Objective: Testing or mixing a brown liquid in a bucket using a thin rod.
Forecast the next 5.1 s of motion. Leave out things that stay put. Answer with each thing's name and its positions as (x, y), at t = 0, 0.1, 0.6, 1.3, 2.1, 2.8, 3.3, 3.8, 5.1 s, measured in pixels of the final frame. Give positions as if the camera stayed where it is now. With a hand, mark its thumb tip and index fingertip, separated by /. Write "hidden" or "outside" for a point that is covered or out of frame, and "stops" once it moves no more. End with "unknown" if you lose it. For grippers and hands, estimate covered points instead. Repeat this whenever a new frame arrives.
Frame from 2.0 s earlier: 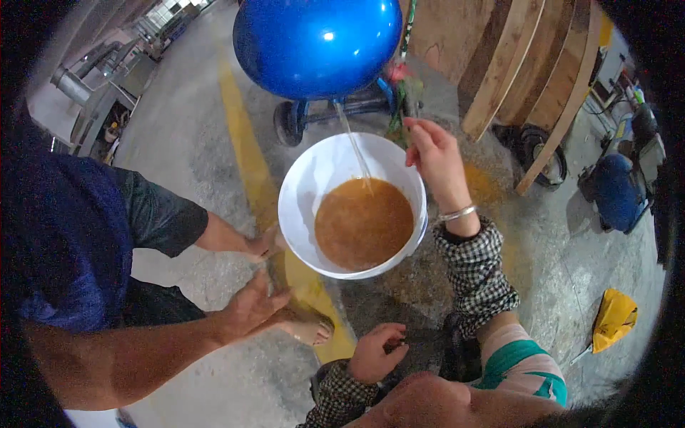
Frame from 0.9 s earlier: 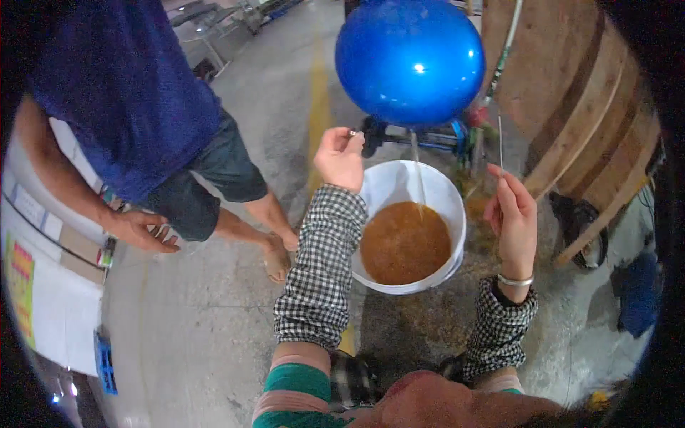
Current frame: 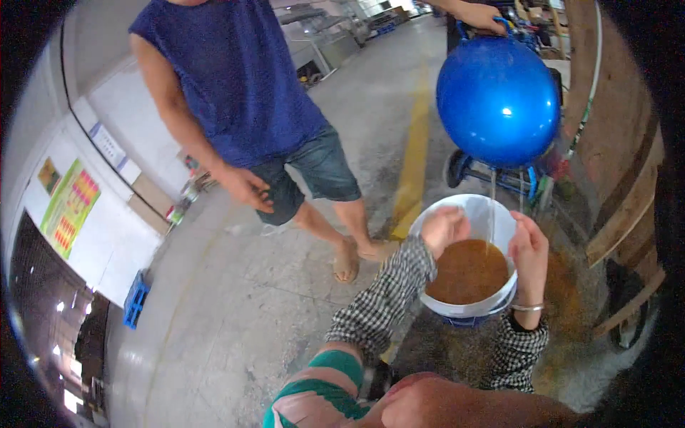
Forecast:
thin metal wire: (521, 209) (521, 206) (544, 209) (535, 212) (528, 220) (534, 217) (530, 219) (534, 218) (539, 212)
small brass valve plug: (439, 180) (439, 184) (463, 239) (487, 321) (484, 326) (472, 348) (473, 350) stops
left hand: (459, 207)/(462, 210) (433, 175)/(438, 178) (488, 263)/(489, 266) (487, 324)/(487, 325) (483, 328)/(483, 325) (472, 353)/(471, 348) stops
right hand: (520, 223)/(511, 215) (520, 217)/(510, 211) (544, 221)/(535, 213) (531, 220)/(523, 214) (530, 230)/(523, 225) (534, 228)/(525, 223) (531, 230)/(522, 226) (535, 229)/(527, 225) (542, 221)/(534, 214)

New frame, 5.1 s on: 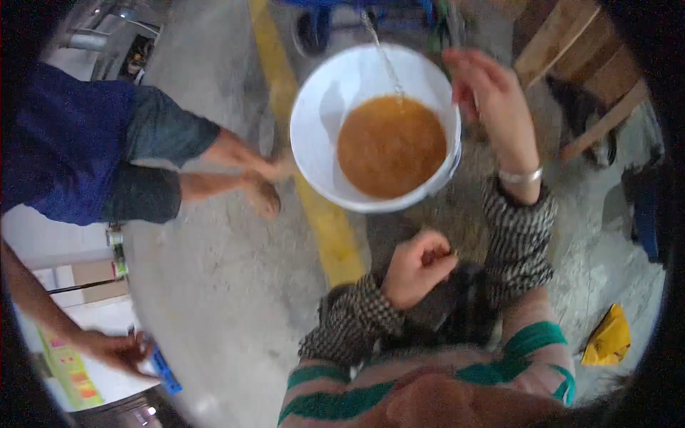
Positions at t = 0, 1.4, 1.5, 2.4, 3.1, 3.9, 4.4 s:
thin metal wire: (455, 51) (451, 60) (452, 67) (427, 77) (420, 84) (439, 55) (442, 59)
small brass valve plug: (451, 253) (457, 253) (459, 253) (458, 255) (460, 253) (463, 247) (458, 239)
left hand: (452, 261)/(445, 253) (457, 256)/(450, 250) (460, 257)/(454, 252) (462, 259)/(456, 250) (462, 259)/(456, 251) (462, 250)/(456, 246) (464, 244)/(455, 238)
right hand: (465, 63)/(446, 57) (453, 77)/(440, 54) (455, 80)/(442, 56) (433, 95)/(417, 73) (430, 106)/(415, 86) (442, 72)/(428, 44) (438, 62)/(427, 38)

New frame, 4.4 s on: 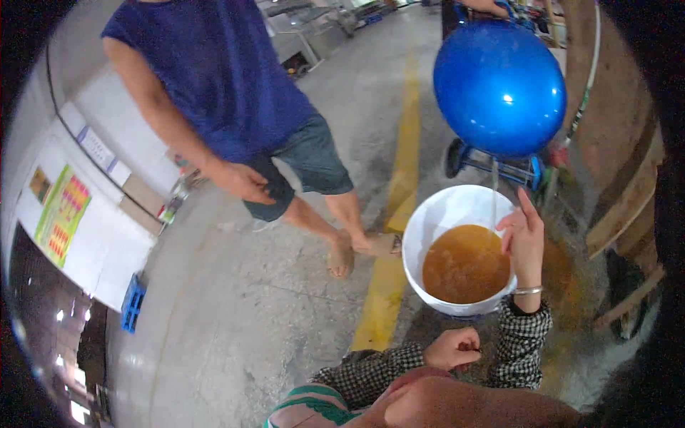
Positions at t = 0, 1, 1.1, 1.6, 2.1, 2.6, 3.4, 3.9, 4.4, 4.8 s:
thin metal wire: (521, 209) (527, 223) (527, 223) (525, 224) (525, 224) (523, 224) (523, 223) (519, 223) (521, 225) (523, 227)
right hand: (518, 209)/(518, 190) (525, 224)/(524, 202) (524, 226)/(523, 204) (522, 228)/(522, 206) (523, 225)/(524, 205) (521, 226)/(521, 205) (521, 225)/(523, 201) (517, 227)/(519, 201) (523, 230)/(526, 206) (518, 230)/(522, 207)

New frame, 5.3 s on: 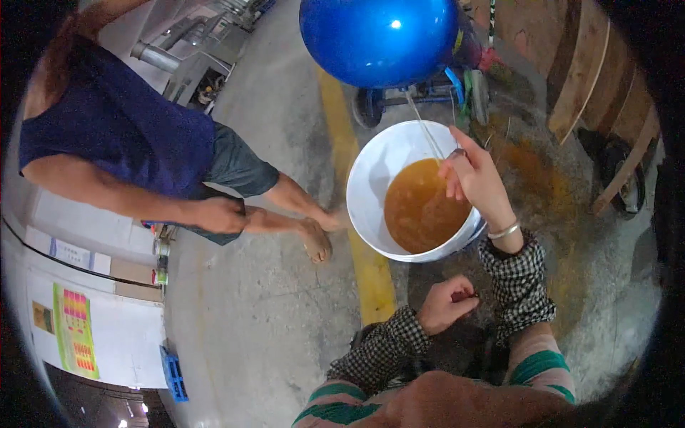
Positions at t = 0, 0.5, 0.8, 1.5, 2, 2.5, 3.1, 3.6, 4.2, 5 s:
thin metal wire: (458, 150) (471, 151) (466, 153) (478, 152) (474, 152) (470, 151) (465, 159) (452, 159) stops
small brass valve plug: (473, 295) (428, 262) (334, 174) (277, 170) (362, 216) (439, 259) (461, 273) (460, 280) stops
left hand: (474, 303)/(470, 296) (429, 268)/(427, 257) (336, 182)/(335, 172) (282, 170)/(280, 168) (428, 142)/(432, 143) (442, 266)/(442, 255) (464, 279)/(464, 271) (463, 284)/(462, 275) stops
right hand: (456, 160)/(451, 134) (470, 160)/(464, 136) (461, 160)/(457, 132) (473, 159)/(469, 133) (467, 159)/(465, 132) (467, 155)/(463, 133) (465, 164)/(457, 138) (454, 168)/(442, 154) (452, 170)/(441, 163) (451, 169)/(439, 162)

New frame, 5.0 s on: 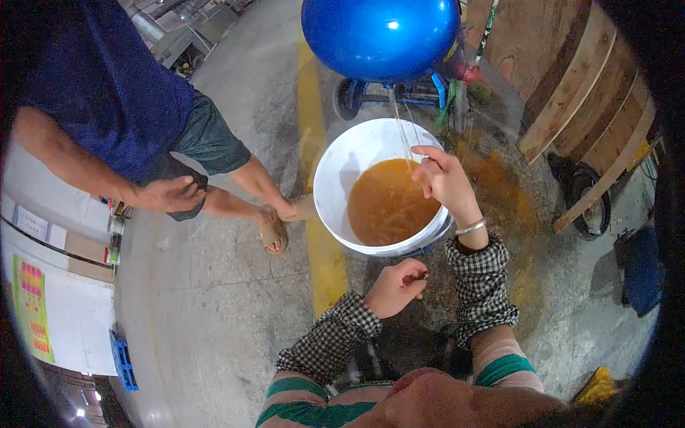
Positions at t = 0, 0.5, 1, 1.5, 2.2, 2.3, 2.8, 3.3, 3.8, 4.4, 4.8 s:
thin metal wire: (423, 153) (425, 157) (426, 153) (426, 161) (438, 132) (437, 131) (430, 117) (432, 112) (442, 129) (457, 161) (468, 187)
small brass valve plug: (422, 276) (423, 278) (389, 242) (402, 269) (380, 317) (379, 318) (379, 329) (383, 332) (356, 317) (342, 299) (334, 289)
left hand: (424, 282)/(424, 271) (423, 283)/(426, 268) (390, 250)/(388, 235) (400, 279)/(400, 264) (382, 327)/(380, 310) (382, 328)/(380, 311) (383, 337)/(381, 323) (386, 340)/(384, 325) (363, 322)/(358, 307) (347, 302)/(339, 291) (327, 296)/(336, 285)
right hand: (426, 160)/(413, 152) (427, 163)/(415, 154) (429, 163)/(416, 153) (428, 168)/(418, 159) (436, 135)/(426, 131) (437, 135)/(427, 131) (432, 119)/(422, 115) (432, 108)/(423, 108) (442, 133)/(435, 132) (455, 159)/(447, 161) (468, 192)/(458, 192)

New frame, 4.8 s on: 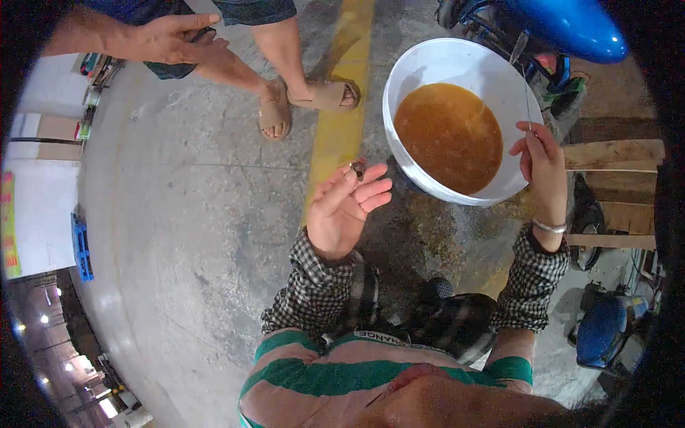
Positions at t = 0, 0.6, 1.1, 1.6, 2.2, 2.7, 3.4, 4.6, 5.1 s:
thin metal wire: (530, 126) (501, 163) (496, 174) (500, 175) (500, 173) (463, 144) (461, 169) (446, 161) (461, 212)
small brass valve plug: (356, 169) (344, 142) (366, 142) (360, 142) (369, 144) (401, 158) (423, 181) (410, 174) (364, 149)
left hand: (346, 175)/(360, 164) (338, 146)/(348, 137) (364, 146)/(371, 134) (361, 145)/(366, 135) (370, 153)/(369, 133) (399, 171)/(396, 148) (420, 192)/(422, 170) (397, 177)/(399, 164) (350, 148)/(369, 146)
right hand: (529, 130)/(517, 126) (459, 181)/(446, 170) (445, 189)/(432, 179) (450, 192)/(437, 180) (448, 189)/(436, 180) (450, 163)/(453, 171) (433, 176)/(430, 174) (434, 175)/(428, 170) (422, 211)/(427, 210)

